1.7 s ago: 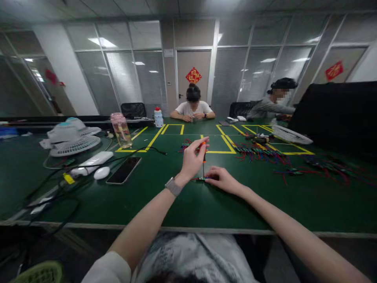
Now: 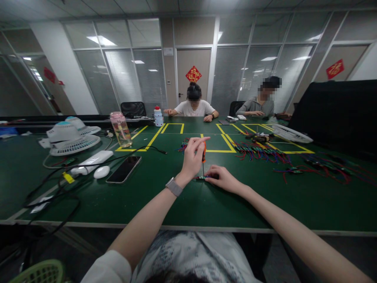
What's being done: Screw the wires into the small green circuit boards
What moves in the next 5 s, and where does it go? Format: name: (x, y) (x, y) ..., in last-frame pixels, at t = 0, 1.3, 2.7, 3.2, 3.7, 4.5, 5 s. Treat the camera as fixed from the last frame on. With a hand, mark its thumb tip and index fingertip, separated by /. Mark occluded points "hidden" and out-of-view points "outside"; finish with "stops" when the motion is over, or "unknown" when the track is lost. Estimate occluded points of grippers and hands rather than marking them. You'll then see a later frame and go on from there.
left hand: (204, 143)/(210, 140) (204, 143)/(213, 139) (211, 148)/(211, 142) (211, 148)/(211, 142) (207, 146)/(208, 139) stops

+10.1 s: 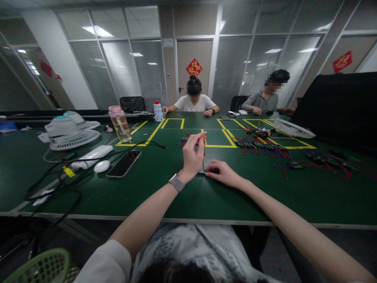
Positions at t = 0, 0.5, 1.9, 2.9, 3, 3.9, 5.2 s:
left hand: (202, 139)/(208, 134) (206, 140)/(210, 135) (205, 139)/(208, 135) (202, 138)/(208, 131) (203, 138)/(207, 131) (210, 141)/(210, 137) (205, 139)/(209, 134)

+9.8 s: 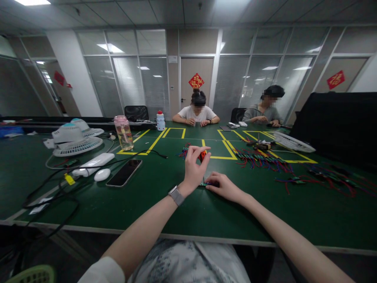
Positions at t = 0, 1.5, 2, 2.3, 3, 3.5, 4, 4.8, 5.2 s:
orange-handled screwdriver: (204, 163) (203, 163) (203, 162) (203, 162) (203, 161) (202, 161) (204, 162) (192, 152) (196, 178)
left hand: (208, 153)/(210, 149) (208, 152)/(208, 147) (210, 153)/(209, 146) (202, 150)/(206, 142) (206, 151)/(206, 143) (204, 150)/(205, 141) (208, 153)/(208, 144) (196, 146)/(198, 140) (201, 190)/(206, 176)

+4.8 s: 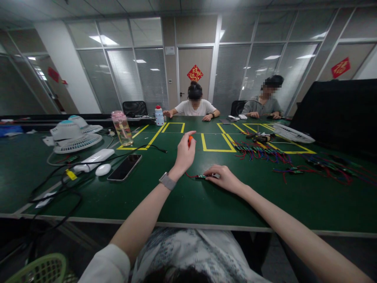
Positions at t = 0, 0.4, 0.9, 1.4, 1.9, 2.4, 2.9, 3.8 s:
orange-handled screwdriver: (190, 145) (194, 170) (197, 170) (198, 171) (191, 163) (190, 172) (206, 174) (195, 174)
small green circuit board with wires: (201, 177) (201, 177) (203, 176) (203, 175) (216, 162) (228, 159) (243, 157) (246, 167)
small black connector piece: hidden hidden hidden hidden (203, 175) (209, 177) (235, 176) hidden
left hand: (193, 139)/(196, 133) (199, 181)/(205, 169) (199, 179)/(206, 171) (199, 178)/(207, 173) (199, 174)/(204, 158) (205, 174)/(206, 175) (234, 183)/(230, 177) (226, 179)/(224, 175)
right hand: (206, 178)/(203, 177) (204, 178)/(202, 180) (205, 177)/(202, 179) (205, 176)/(203, 179) (217, 164)/(215, 163) (228, 160)/(229, 160) (244, 158)/(244, 159) (249, 168)/(248, 168)

